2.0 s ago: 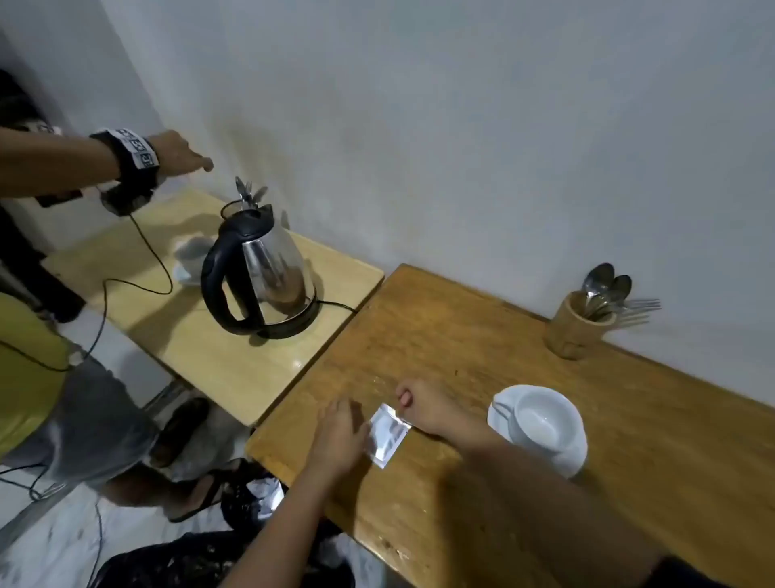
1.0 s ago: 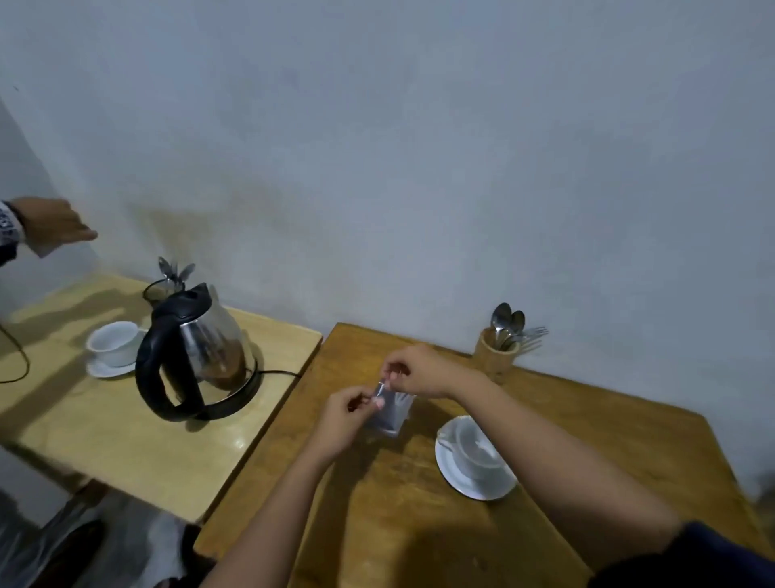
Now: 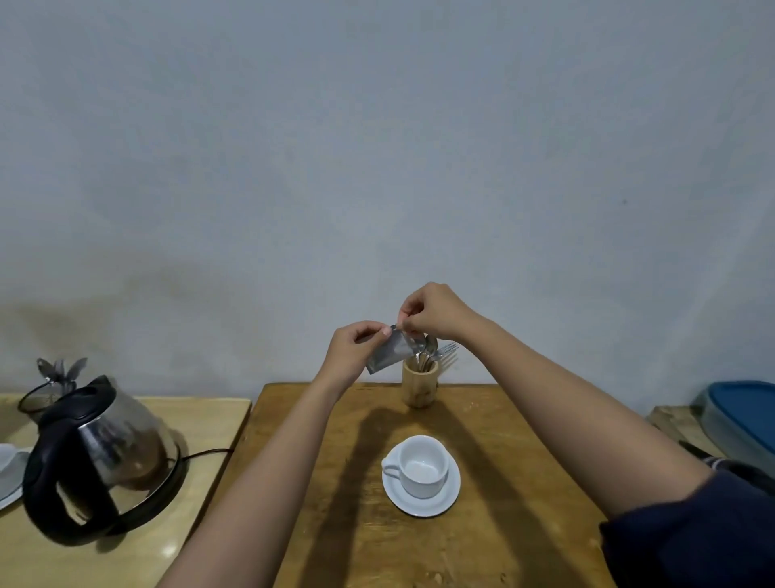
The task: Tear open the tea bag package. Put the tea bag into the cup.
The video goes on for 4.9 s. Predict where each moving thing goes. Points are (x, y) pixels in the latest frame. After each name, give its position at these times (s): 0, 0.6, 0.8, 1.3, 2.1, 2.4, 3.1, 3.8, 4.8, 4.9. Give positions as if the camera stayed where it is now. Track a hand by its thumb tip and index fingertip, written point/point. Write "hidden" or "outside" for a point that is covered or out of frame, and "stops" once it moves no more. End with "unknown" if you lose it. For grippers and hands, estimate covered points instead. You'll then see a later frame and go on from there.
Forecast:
silver foil sachet: (389, 350) (376, 361) (374, 364) (369, 365) (369, 373) (367, 374) (336, 379) (242, 394) (342, 428) (369, 418)
narrow foil strip: hidden hidden hidden hidden hidden hidden hidden (320, 444) (323, 550) (323, 550)
left hand: (387, 327)/(393, 330) (372, 338)/(380, 343) (368, 341)/(374, 343) (363, 341)/(368, 344) (364, 347)/(369, 348) (363, 346)/(368, 348) (331, 349)/(341, 351) (227, 372)/(230, 369) (334, 406)/(337, 403) (360, 398)/(363, 395)
right hand: (411, 325)/(402, 331) (382, 338)/(380, 344) (378, 338)/(377, 346) (379, 340)/(373, 344) (378, 347)/(371, 352) (377, 346)/(370, 350) (357, 376)/(352, 380) (330, 427)/(322, 431) (336, 463)/(342, 463) (358, 450)/(365, 450)

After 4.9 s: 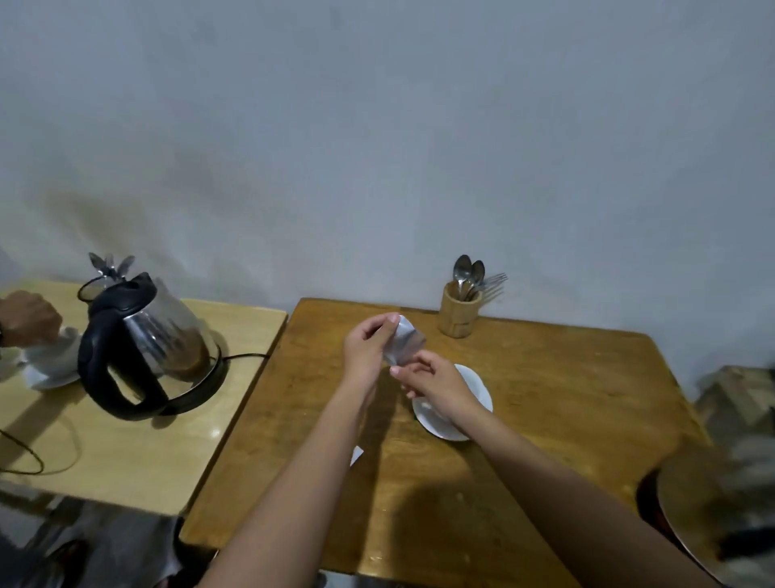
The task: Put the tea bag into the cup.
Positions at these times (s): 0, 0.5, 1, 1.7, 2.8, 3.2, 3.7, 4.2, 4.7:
silver foil sachet: (404, 341) (495, 357) (483, 375) (467, 369) (458, 370) (460, 366) (459, 359) (368, 391) (349, 457)
left hand: (397, 319)/(400, 317) (482, 353)/(477, 342) (474, 367)/(482, 362) (455, 378)/(454, 374) (446, 368)/(447, 370) (448, 366)/(449, 364) (449, 362)/(450, 365) (359, 399)/(359, 395) (337, 460)/(334, 449)
right hand: (391, 372)/(398, 372) (507, 367)/(511, 365) (496, 369)/(494, 367) (470, 358)/(466, 362) (465, 367)/(470, 373) (466, 371)/(467, 369) (471, 364)/(472, 364) (378, 393)/(384, 377) (366, 457)/(366, 437)

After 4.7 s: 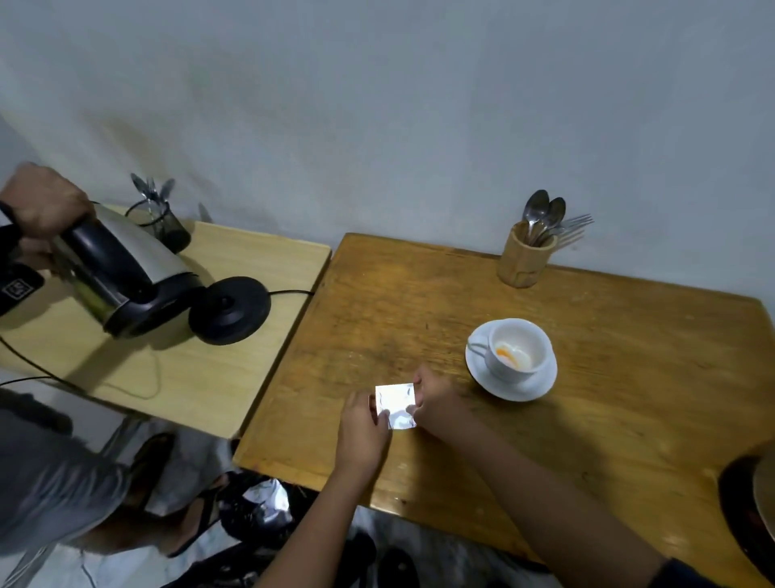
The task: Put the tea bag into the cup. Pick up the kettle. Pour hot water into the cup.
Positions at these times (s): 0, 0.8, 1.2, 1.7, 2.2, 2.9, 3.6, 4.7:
silver foil sachet: (396, 406) hidden hidden hidden hidden (388, 392) stops
steel electric kettle with black handle: (763, 503) (763, 503) (763, 503) outside outside (707, 373) (637, 369) (627, 371)
left hand: (384, 407)/(380, 395) (425, 375)/(419, 363) (485, 332)/(480, 340) (483, 327)/(482, 341) (480, 334)/(476, 343) (487, 331)/(486, 348) (484, 335)/(482, 351) (481, 334)/(487, 347)
right hand: (413, 406)/(414, 386) (549, 345)/(533, 334) outside outside outside outside (753, 282)/outside (710, 287)/(738, 323)

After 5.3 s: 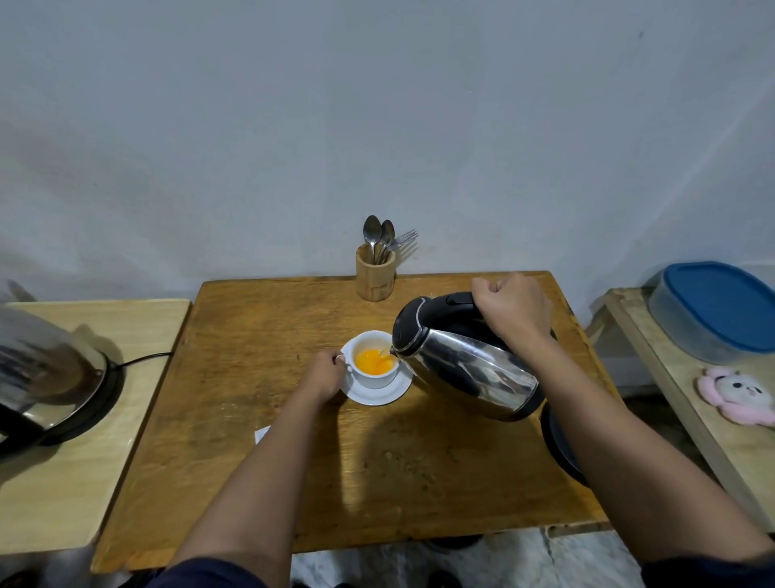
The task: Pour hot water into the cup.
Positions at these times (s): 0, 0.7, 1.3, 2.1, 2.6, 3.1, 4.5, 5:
right hand: (483, 284)/(498, 310) (483, 282)/(497, 310) (482, 283)/(495, 309) (482, 283)/(495, 312) (477, 282)/(490, 311) (474, 284)/(487, 311) (488, 289)/(500, 319) (551, 297)/(544, 333)

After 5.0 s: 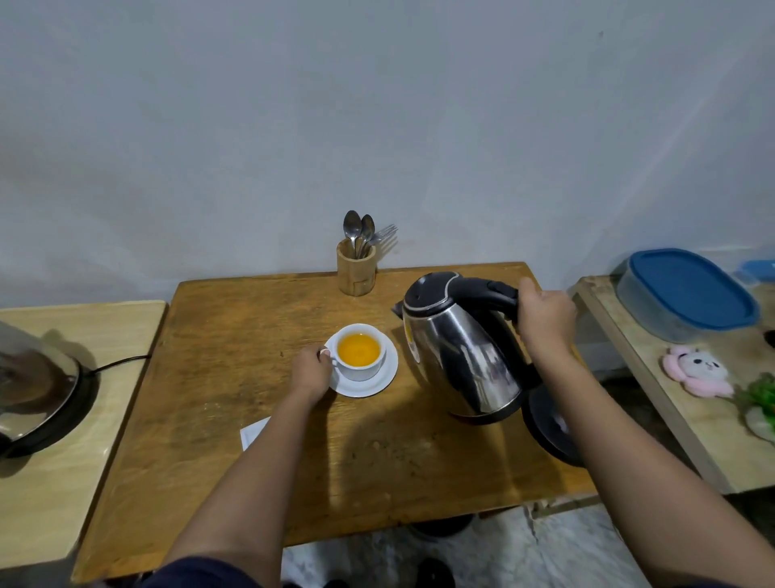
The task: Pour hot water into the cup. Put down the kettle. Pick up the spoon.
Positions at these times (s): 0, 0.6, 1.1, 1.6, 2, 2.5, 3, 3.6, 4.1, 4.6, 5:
steel electric kettle with black handle: (464, 347) (591, 357) (630, 388) (636, 395) (626, 394) (626, 394) (596, 373) stops
metal spoon: (352, 239) (352, 239) (352, 239) (352, 239) (352, 239) (352, 239) (352, 239) (352, 239) (354, 240) (351, 198) (364, 242)
right hand: (527, 282)/(521, 316) (700, 350)/(672, 372) (745, 410)/(715, 421) (758, 448)/(748, 461) (745, 443)/(732, 454) (748, 448)/(726, 458) (737, 358)/(722, 362) (389, 261)/(383, 266) (354, 245)/(360, 244) (354, 203)/(356, 207) (378, 244)/(371, 249)

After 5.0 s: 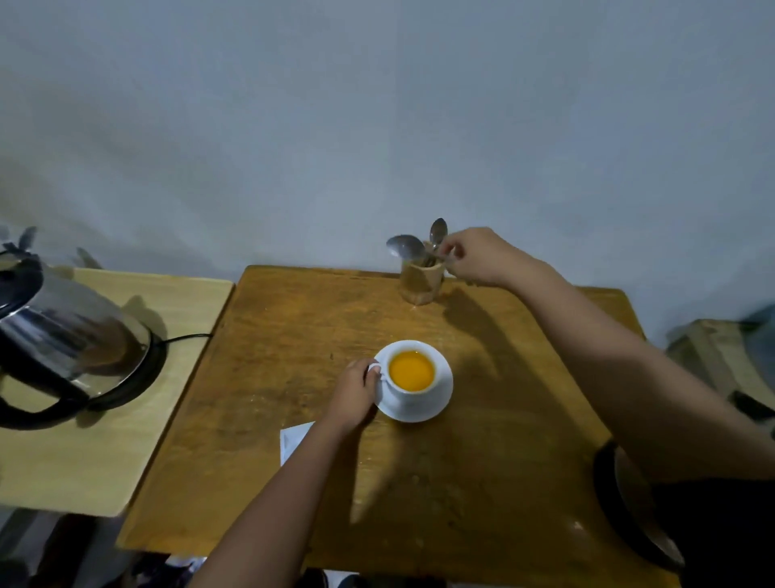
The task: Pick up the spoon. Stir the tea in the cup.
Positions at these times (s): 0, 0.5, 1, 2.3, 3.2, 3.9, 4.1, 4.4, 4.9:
metal spoon: (434, 255) (439, 331) (421, 356) (420, 363) (421, 368) (422, 358) (417, 371) (406, 360) (418, 371)
right hand: (450, 261)/(440, 264) (454, 325)/(454, 319) (419, 354)/(414, 354) (418, 350)/(412, 352) (418, 353)/(415, 353) (420, 342)/(416, 344) (414, 354)/(412, 356) (402, 346)/(400, 347) (416, 355)/(413, 356)

